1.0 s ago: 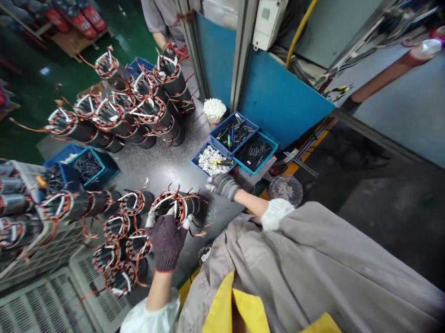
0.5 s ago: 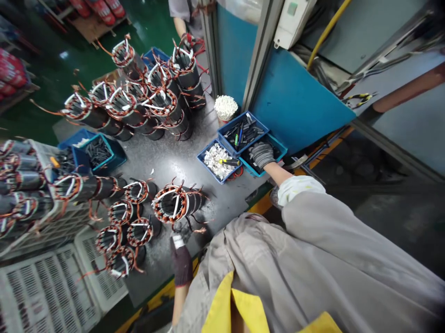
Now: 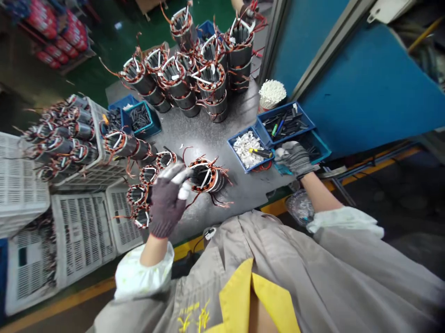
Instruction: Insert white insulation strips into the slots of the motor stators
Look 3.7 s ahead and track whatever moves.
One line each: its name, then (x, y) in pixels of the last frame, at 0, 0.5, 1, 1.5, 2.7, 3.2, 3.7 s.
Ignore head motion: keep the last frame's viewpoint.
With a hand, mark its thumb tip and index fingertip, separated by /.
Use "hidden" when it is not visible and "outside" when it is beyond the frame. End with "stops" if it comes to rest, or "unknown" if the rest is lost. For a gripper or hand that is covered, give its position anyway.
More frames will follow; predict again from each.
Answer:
black insulating sleeve: hidden (223, 154) (217, 160) (222, 159) (221, 161) (216, 164) (222, 158)
left hand: (181, 183)/(185, 169) (207, 175)/(206, 164) (213, 179)/(209, 176) (208, 182)/(206, 177) (203, 167)/(197, 158) stops

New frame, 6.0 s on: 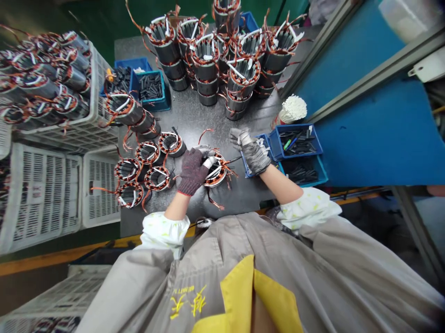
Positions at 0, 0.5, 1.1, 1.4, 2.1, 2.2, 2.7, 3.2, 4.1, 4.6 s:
copper-wound motor stator: (213, 168) (211, 169) (207, 169) (212, 168) (204, 150) (205, 134) (195, 139) stops
left hand: (212, 158)/(211, 154) (197, 157)/(195, 148) (187, 165)/(185, 154) (203, 166)/(199, 155) (212, 157)/(207, 150) (209, 142)/(205, 135) (205, 172)/(199, 176) (203, 189)/(198, 189) (208, 174)/(205, 168) (203, 163)/(198, 162)
right hand: (218, 131)/(211, 137) (216, 119)/(210, 132) (209, 162)/(204, 160) (197, 147)/(201, 151) (238, 170)/(232, 174) (219, 180)/(214, 179) (209, 180)/(210, 181) unknown

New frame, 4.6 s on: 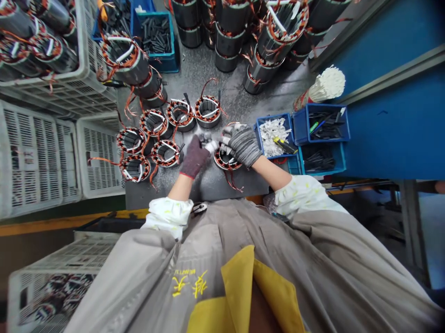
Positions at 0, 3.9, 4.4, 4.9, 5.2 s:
copper-wound motor stator: (228, 154) (197, 135) stops
copper-wound motor stator: hidden (227, 161) (228, 164) (215, 159) (215, 159)
left hand: (217, 139)/(211, 138) (217, 156)/(213, 146) (218, 161)/(214, 152) unknown
right hand: (222, 147)/(220, 143) (228, 158)/(227, 150) unknown

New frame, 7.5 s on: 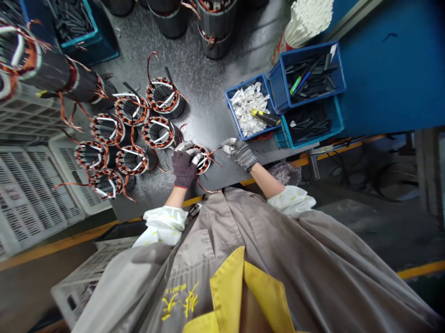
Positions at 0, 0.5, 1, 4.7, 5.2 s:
stack of copper-wound stators: (217, 26) (217, 26) (217, 26) (217, 26) outside
black insulating sleeve: (218, 148) (213, 153) (194, 134) hidden hidden
left hand: (196, 156)/(197, 151) (196, 155)/(197, 151) (197, 155)/(198, 151) (250, 125)/(249, 121) (210, 62)/(207, 66)
right hand: (221, 147)/(221, 148) (204, 143)/(204, 145) (183, 136)/(186, 140) (260, 162)/(255, 161) (231, 154)/(229, 151)

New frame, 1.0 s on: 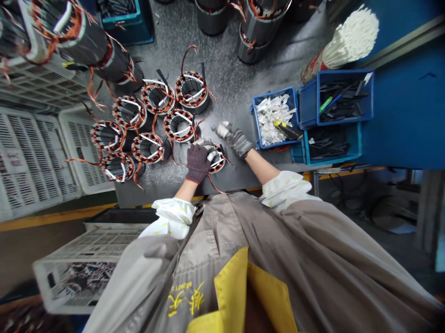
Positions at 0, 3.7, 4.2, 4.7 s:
stack of copper-wound stators: (258, 28) (258, 28) outside (231, 66)
left hand: (212, 152)/(212, 148) (274, 132)/(272, 128) (245, 63)/(240, 66) (214, 125)/(215, 120)
right hand: (204, 132)/(205, 136) (273, 170)/(268, 169) (244, 157)/(242, 154) (244, 157)/(240, 153)

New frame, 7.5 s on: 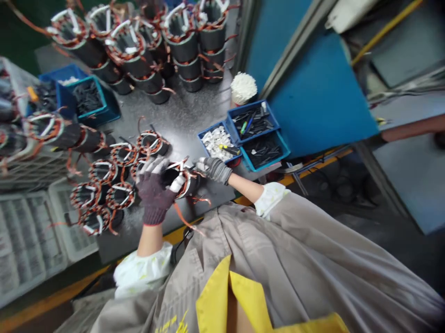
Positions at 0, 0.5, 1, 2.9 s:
stack of copper-wound stators: (179, 181) (181, 182) (181, 181) (190, 177)
black insulating sleeve: hidden hidden (248, 121) (190, 158)
left hand: (180, 176)/(170, 161) (175, 171)/(168, 160) (178, 166)/(180, 161) (174, 172)/(173, 171)
right hand: (197, 167)/(196, 167) (255, 126)/(256, 124) (249, 124)/(251, 123) (189, 157)/(191, 156)

